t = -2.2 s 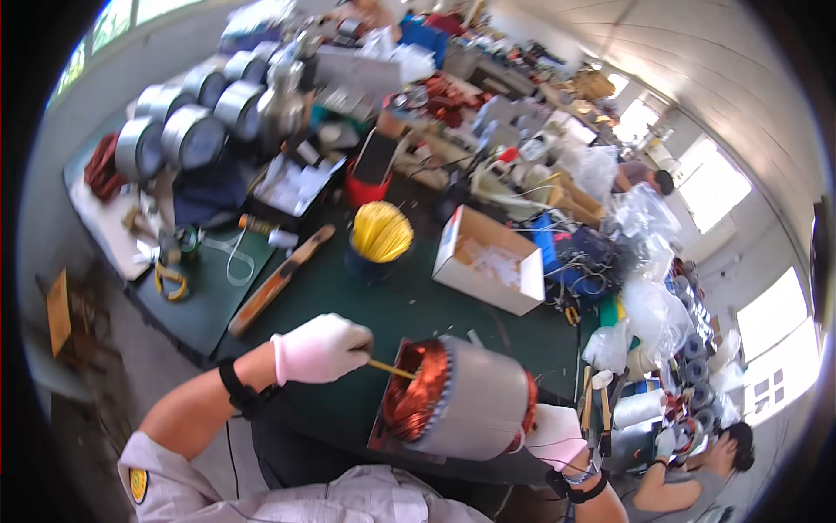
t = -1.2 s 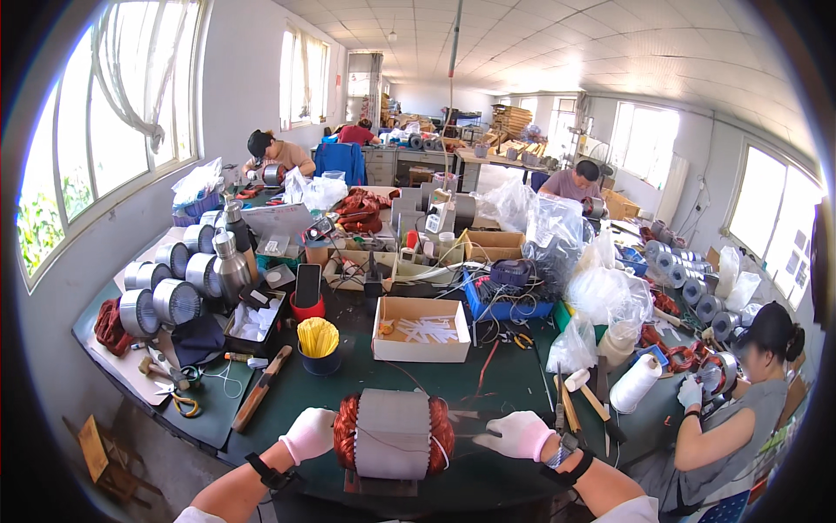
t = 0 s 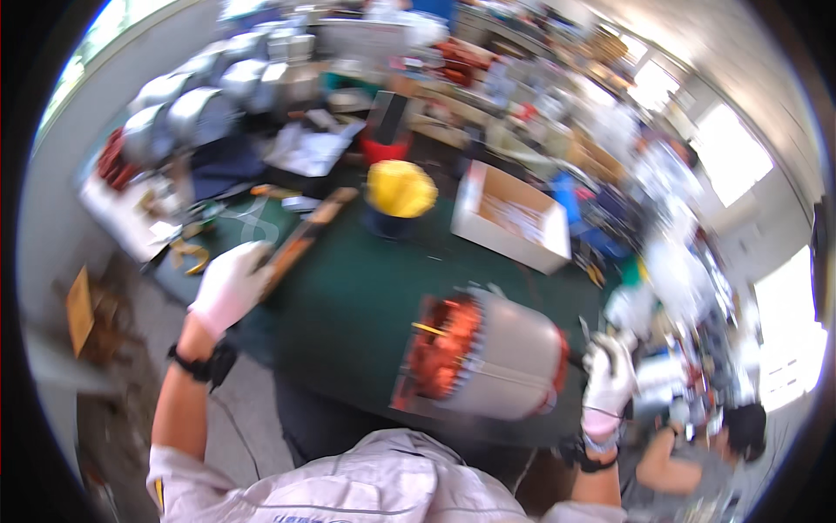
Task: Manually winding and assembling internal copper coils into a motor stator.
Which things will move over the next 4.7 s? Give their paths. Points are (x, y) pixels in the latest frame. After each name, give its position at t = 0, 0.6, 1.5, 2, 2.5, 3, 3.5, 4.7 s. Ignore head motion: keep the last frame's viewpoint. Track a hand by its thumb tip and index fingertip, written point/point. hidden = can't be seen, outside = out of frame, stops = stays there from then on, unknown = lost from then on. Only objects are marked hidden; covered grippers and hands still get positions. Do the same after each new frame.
motor stator with copper windings: (491, 356) (491, 356) (491, 356) (491, 356) (491, 356) (512, 354) (522, 368) (501, 350)
flat gray metal strip tool: (579, 348) (579, 348) (579, 348) (549, 331) (498, 485) (372, 322) (395, 316) (346, 306)
yellow slot wedge: (427, 328) (427, 328) (427, 328) (427, 328) (427, 328) (426, 328) (443, 335) hidden
left hand: (265, 269)/(266, 257) (298, 302)/(304, 290) (341, 328)/(354, 293) (343, 325)/(351, 294) (486, 475)/(521, 435) (388, 332)/(381, 324) (414, 334)/(407, 327) (426, 393)/(429, 361)
right hand: (596, 352)/(593, 345) (579, 402)/(594, 390) (555, 400)/(566, 387) (532, 345)/(530, 347) (500, 462)/(498, 452) (600, 320)/(589, 315) (605, 328)/(595, 323) (573, 420)/(557, 386)

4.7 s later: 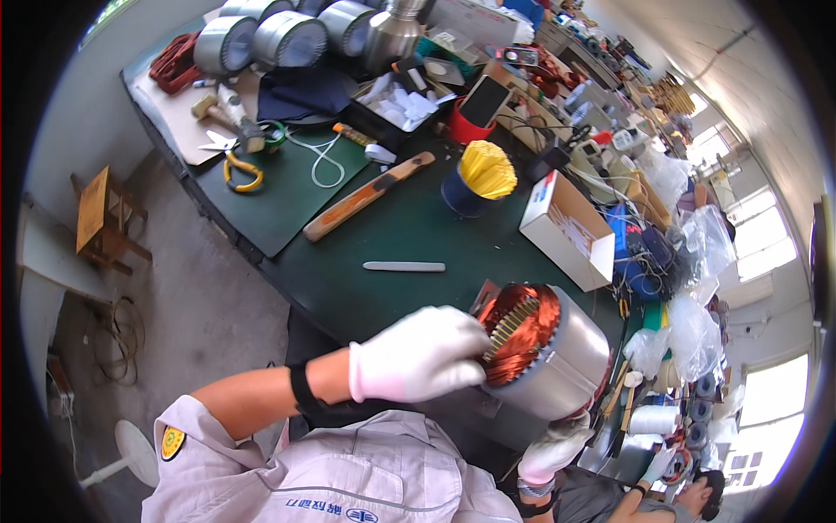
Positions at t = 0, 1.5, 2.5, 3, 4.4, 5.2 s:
motor stator with copper windings: (545, 350) (584, 346) stops
flat wooden stick: (368, 195) (368, 195) (428, 346) (420, 325) (521, 384) (550, 417)
white rubber mallet: (630, 397) (620, 398) (610, 469) (517, 367) (591, 425) (601, 454)
left hand: (473, 376)/(483, 345) (458, 388)/(462, 362) (384, 362)/(372, 338) (390, 341)/(373, 314) (498, 442)/(524, 407) (495, 433)/(507, 424)
right hand: (584, 435)/(574, 400) (610, 434)/(622, 428) (534, 481)/(533, 473) (504, 428)/(513, 427) (515, 455)/(522, 431) (540, 479)/(546, 462)

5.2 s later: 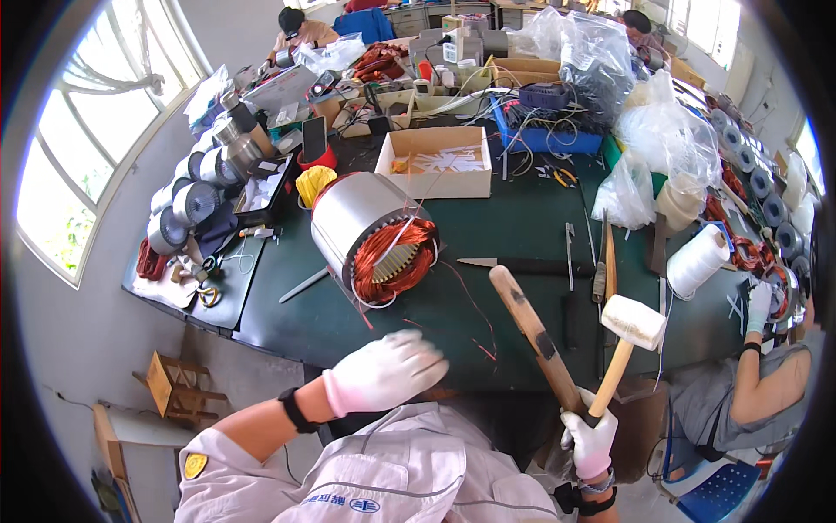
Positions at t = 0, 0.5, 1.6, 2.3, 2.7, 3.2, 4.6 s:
flat wooden stick: (538, 340) (506, 321) (468, 325) (476, 341) (480, 328) (475, 332) (463, 310)
white rubber mallet: (620, 350) (596, 316) (505, 306) (572, 316) (574, 307) (569, 311) (487, 276)
left hand: (427, 380)/(437, 367) (441, 337)/(444, 328) (508, 370)/(501, 365) (445, 410)/(463, 394) (310, 192)/(325, 197) (333, 163)/(337, 180) (504, 364)/(498, 362)
right hand: (566, 415)/(571, 391) (549, 395)/(558, 369) (555, 351)/(564, 340) (526, 410)/(547, 398) (526, 402)/(547, 389) (526, 403)/(544, 391) (534, 338)/(550, 325)

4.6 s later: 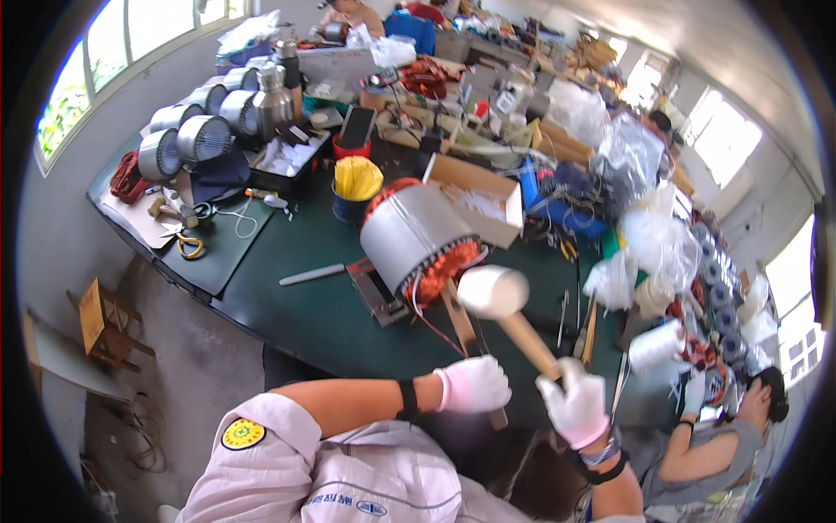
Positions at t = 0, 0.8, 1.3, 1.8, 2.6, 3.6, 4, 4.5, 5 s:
flat wooden stick: (469, 343) (441, 366) (434, 366) (456, 360) (266, 296) (280, 236) stops
white rubber mallet: (515, 320) (473, 349) (489, 357) (497, 351) (565, 315) stops
left hand: (490, 398)/(485, 395) (460, 434)/(457, 429) (459, 420)/(455, 416) (481, 409)/(476, 405) (215, 241)/(236, 254) (427, 326)/(427, 312) (443, 326)/(450, 326) (467, 344)/(468, 342) (474, 335)/(482, 339)
right hand: (541, 381)/(556, 373) (527, 400)/(538, 399) (517, 405)/(532, 406) (528, 399)/(545, 398) (515, 310)/(534, 265) (453, 298)/(452, 286) (474, 347)/(478, 345) (438, 382)/(439, 377) (471, 383)/(456, 370)

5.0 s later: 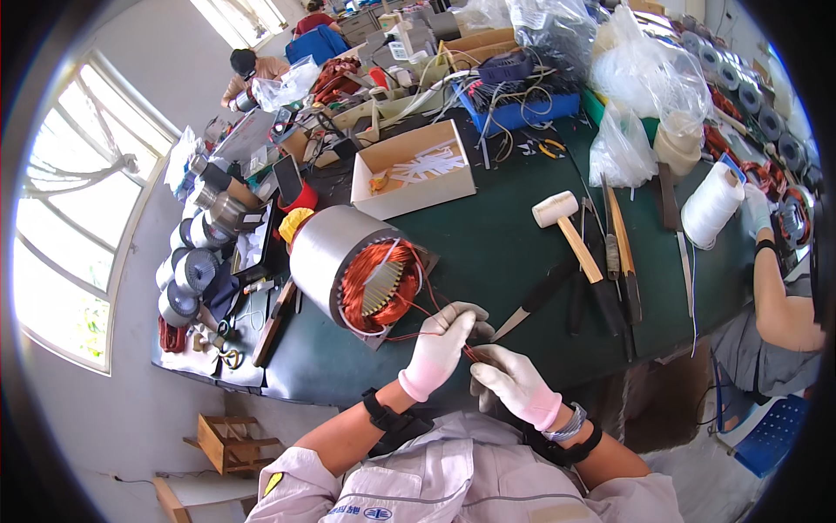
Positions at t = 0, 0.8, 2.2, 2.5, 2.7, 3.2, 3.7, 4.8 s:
motor stator with copper windings: (355, 269) (355, 269) (353, 265) (365, 264) (355, 269) (368, 281) stops
metal stator cradle: (385, 314) (385, 314) (385, 314) (388, 327) (390, 337) (395, 362) (385, 329) (385, 329)
left hand: (469, 314)/(483, 312) (451, 364)/(450, 371) (332, 370)/(336, 367) (361, 349)/(358, 326) (376, 350)/(376, 324) (405, 383)/(406, 358) (396, 513)/(385, 505) (368, 516)/(364, 519)
right hand: (482, 368)/(470, 357) (451, 384)/(439, 334) (396, 300)/(390, 277) (398, 293)/(392, 279) (417, 317)/(408, 285) (547, 274)/(547, 251) (496, 365)/(502, 350) (508, 362)/(519, 358)

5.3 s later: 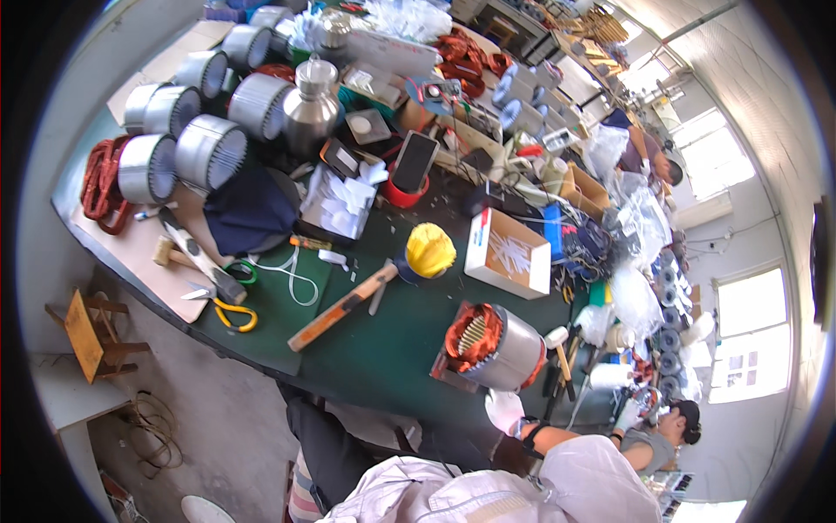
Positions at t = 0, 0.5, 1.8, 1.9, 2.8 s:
motor stator with copper windings: (496, 348) (496, 348) (490, 347) (490, 346) (522, 394)
left hand: outside (255, 487)/(249, 486) (454, 324)/(443, 324) (458, 323)/(451, 325) (495, 384)/(485, 387)
right hand: (488, 396)/(491, 393) (479, 406)/(482, 405) (499, 358)/(486, 363) (499, 358)/(487, 362) (535, 393)/(526, 400)

